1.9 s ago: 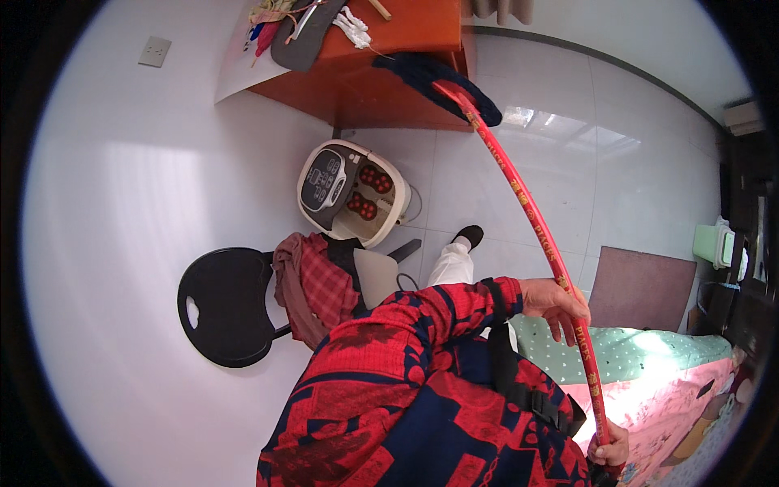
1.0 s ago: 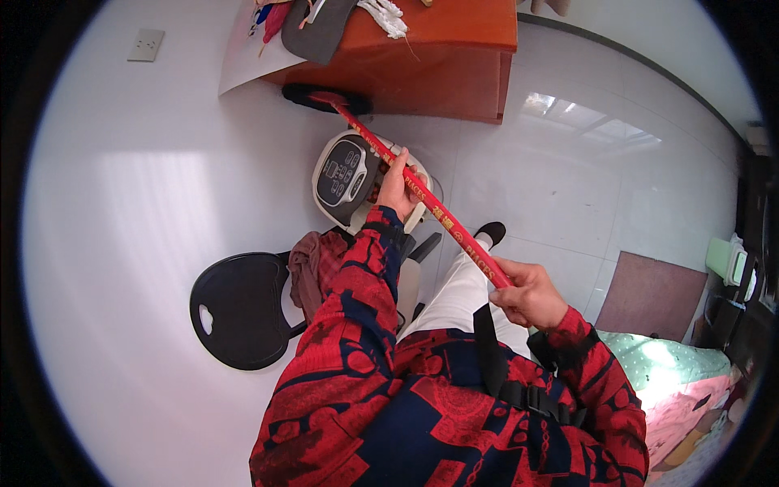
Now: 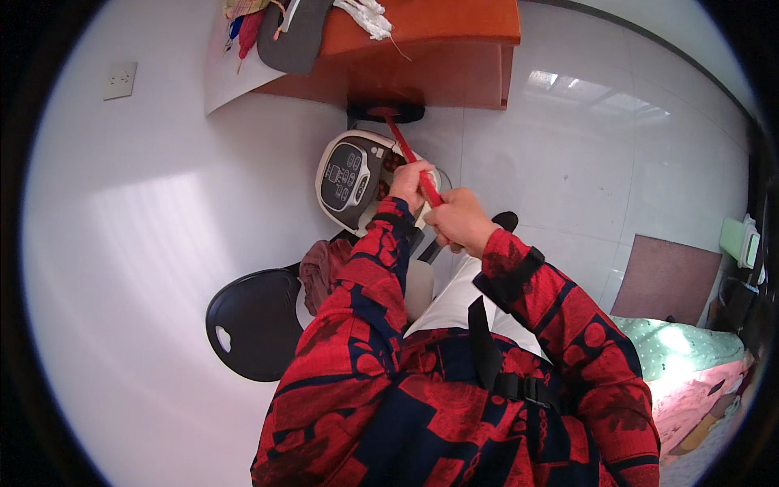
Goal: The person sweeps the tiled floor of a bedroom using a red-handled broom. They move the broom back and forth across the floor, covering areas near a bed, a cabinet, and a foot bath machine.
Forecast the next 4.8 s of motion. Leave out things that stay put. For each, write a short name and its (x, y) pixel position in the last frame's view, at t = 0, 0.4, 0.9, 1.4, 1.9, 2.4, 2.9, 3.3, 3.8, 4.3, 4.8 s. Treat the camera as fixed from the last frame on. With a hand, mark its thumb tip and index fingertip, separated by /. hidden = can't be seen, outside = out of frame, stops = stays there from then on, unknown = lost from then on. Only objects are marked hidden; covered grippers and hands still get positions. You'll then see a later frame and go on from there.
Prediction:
red-handled broom with dark head: (407, 151) (417, 151) (447, 163) (554, 213) (500, 211) (509, 216) (567, 284) (606, 289) (650, 197) (611, 236) (595, 291)
left hand: (432, 164)/(424, 166) (438, 179)/(430, 181) (470, 195)/(460, 193) (578, 255)/(570, 260) (529, 242)/(524, 246) (536, 263)/(532, 264) (577, 329)/(573, 332) (593, 348)/(586, 349) (588, 275)/(584, 265) (566, 311)/(582, 299) (561, 348)/(566, 346)
right hand: (429, 217)/(433, 217) (420, 238)/(424, 237) (464, 260)/(460, 249) (573, 342)/(569, 317) (546, 321)/(542, 313) (548, 314)/(547, 301) (582, 396)/(588, 383) (573, 423)/(582, 404) (625, 259)/(622, 257) (576, 342)/(584, 331) (546, 418)/(560, 400)

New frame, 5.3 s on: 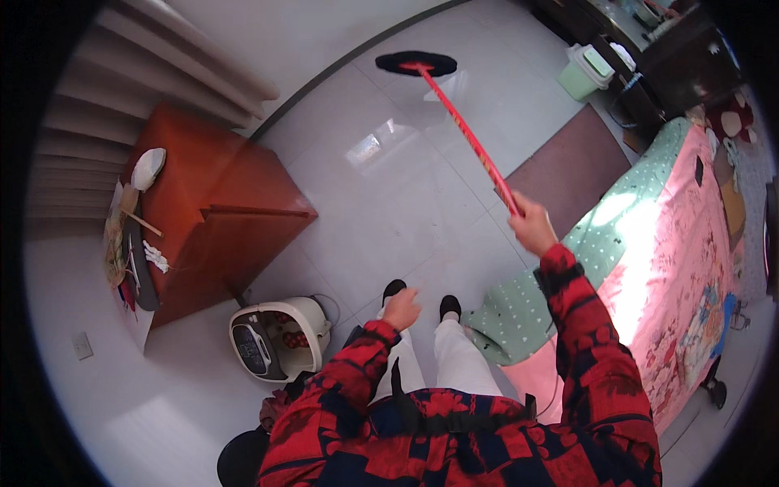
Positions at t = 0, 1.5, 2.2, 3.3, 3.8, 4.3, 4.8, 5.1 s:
red-handled broom with dark head: (460, 123) (481, 262) (527, 294) (495, 334) (535, 319) (506, 308) (504, 298) (500, 291)
left hand: (419, 304)/(416, 294) (471, 330)/(474, 321) (528, 354)/(532, 348) (505, 416)/(509, 406) (527, 378)/(530, 374) (503, 382)/(507, 380) (503, 358)/(506, 356) (505, 367)/(511, 364)
right hand: (515, 215)/(510, 198) (522, 371)/(523, 349) (551, 418)/(554, 397) (521, 440)/(526, 419) (529, 410)/(534, 387) (513, 417)/(520, 391) (513, 394)/(517, 366) (519, 405)/(524, 377)

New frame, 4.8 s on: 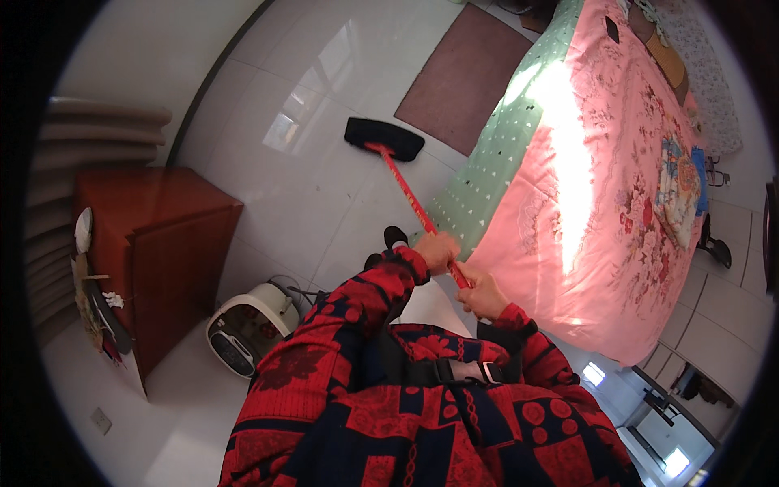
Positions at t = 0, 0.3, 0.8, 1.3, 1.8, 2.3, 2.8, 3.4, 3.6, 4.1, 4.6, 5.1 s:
red-handled broom with dark head: (411, 198) (401, 193) (395, 158) (408, 207) (457, 205) (400, 242) (310, 157) (301, 183) (333, 223) (397, 300) (401, 208) (400, 224)
left hand: (443, 263)/(445, 259) (445, 270)/(450, 266) (425, 218)/(428, 214) (453, 285)/(458, 281) (478, 277)/(483, 274) (460, 325)/(464, 316) (386, 207)/(385, 199) (335, 291)/(332, 289) (357, 295)/(353, 290) (453, 336)/(454, 317) (446, 301)/(441, 283) (394, 356)/(389, 356)
right hand: (458, 296)/(453, 264) (469, 306)/(463, 273) (439, 242)/(434, 214) (480, 319)/(474, 290) (490, 308)/(490, 280) (487, 349)/(481, 316) (401, 220)/(389, 198) (374, 220)/(366, 208) (431, 276)/(416, 259) (509, 383)/(504, 364) (485, 262)/(473, 237) (459, 275)/(452, 261)

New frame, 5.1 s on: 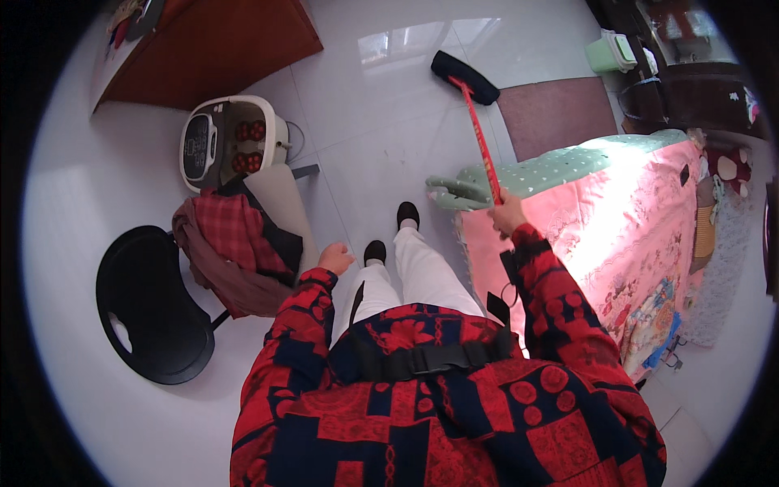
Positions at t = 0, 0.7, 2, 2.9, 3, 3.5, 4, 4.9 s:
red-handled broom with dark head: (478, 131) (399, 261) (387, 191) (441, 176) (448, 144) (401, 104) (375, 132) (414, 294)
left hand: (353, 258)/(345, 256) (337, 286)/(335, 285) (367, 312)/(361, 306) (366, 313)/(359, 307) (363, 316)/(357, 309) (380, 324)/(374, 321) (381, 321)/(374, 318) (451, 336)/(451, 315)
right hand: (490, 210)/(491, 196) (462, 364)/(458, 339) (464, 265)/(452, 245) (526, 276)/(523, 248) (516, 226)/(513, 202) (422, 151)/(421, 152) (416, 192)/(414, 185) (487, 394)/(485, 383)

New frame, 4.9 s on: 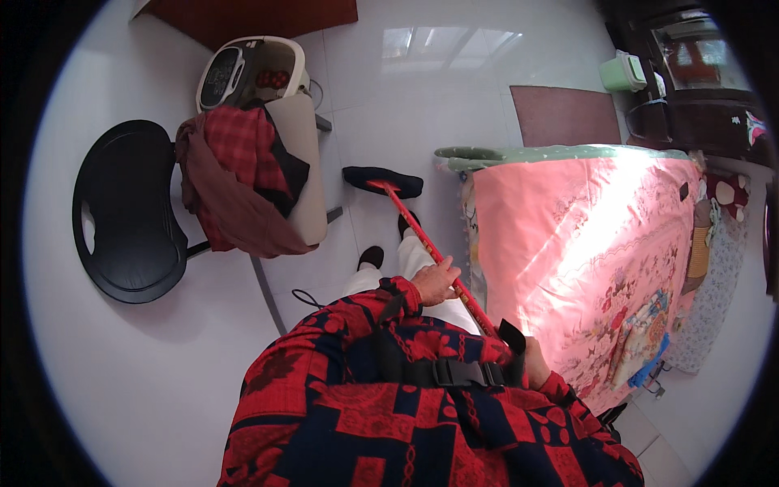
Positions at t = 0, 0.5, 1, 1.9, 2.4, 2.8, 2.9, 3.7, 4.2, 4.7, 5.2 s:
red-handled broom with dark head: (422, 236) (472, 88) (447, 103) (430, 278) (433, 358) (429, 333) (423, 324) (381, 241) (400, 282) (425, 378) (433, 399)
left hand: (454, 296)/(456, 272) (401, 246)/(393, 236) (376, 273)/(370, 269) (361, 297)/(357, 290) (391, 343)/(389, 333) (416, 379)/(432, 369) (416, 374)/(427, 365) (380, 303)/(380, 292) (391, 329)/(391, 320) (402, 411)/(403, 404) (397, 440)/(404, 430)
right hand: (498, 354)/(496, 343) (514, 161)/(510, 143) (471, 170)/(469, 163) (460, 395)/(464, 376) (440, 456)/(444, 442) (440, 450)/(440, 431) (436, 443)/(436, 424) (390, 349)/(385, 340) (398, 387)/(395, 380) (401, 462)/(400, 458) outside/(406, 477)

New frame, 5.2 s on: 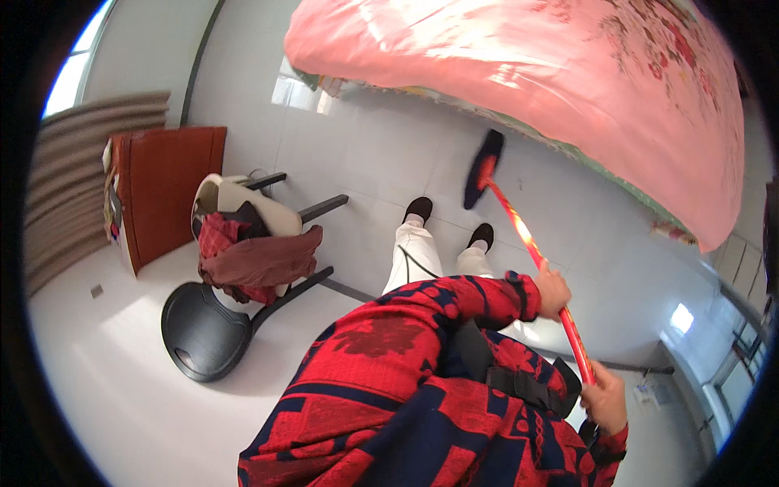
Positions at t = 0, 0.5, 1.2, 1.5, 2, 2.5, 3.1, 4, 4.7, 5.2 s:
red-handled broom with dark head: (521, 228) (396, 168) (509, 190) (566, 233) (614, 299) (624, 268) (602, 233) (673, 307) (630, 285) (526, 270)
left hand: (552, 319)/(550, 300) (422, 208)/(417, 198) (502, 240)/(505, 230) (538, 285)/(542, 277) (572, 344)/(574, 340) (597, 329)/(595, 315) (579, 271)/(577, 260) (646, 351)/(650, 344) (637, 333)/(635, 325) (550, 286)/(546, 280)
right hand: (584, 386)/(581, 366) (468, 248)/(461, 235) (543, 291)/(540, 278) (574, 343)/(572, 330) (587, 400)/(588, 388) (634, 373)/(630, 362) (631, 296)/(626, 291) (666, 386)/(664, 378) (673, 365)/(669, 352) (599, 326)/(591, 314)

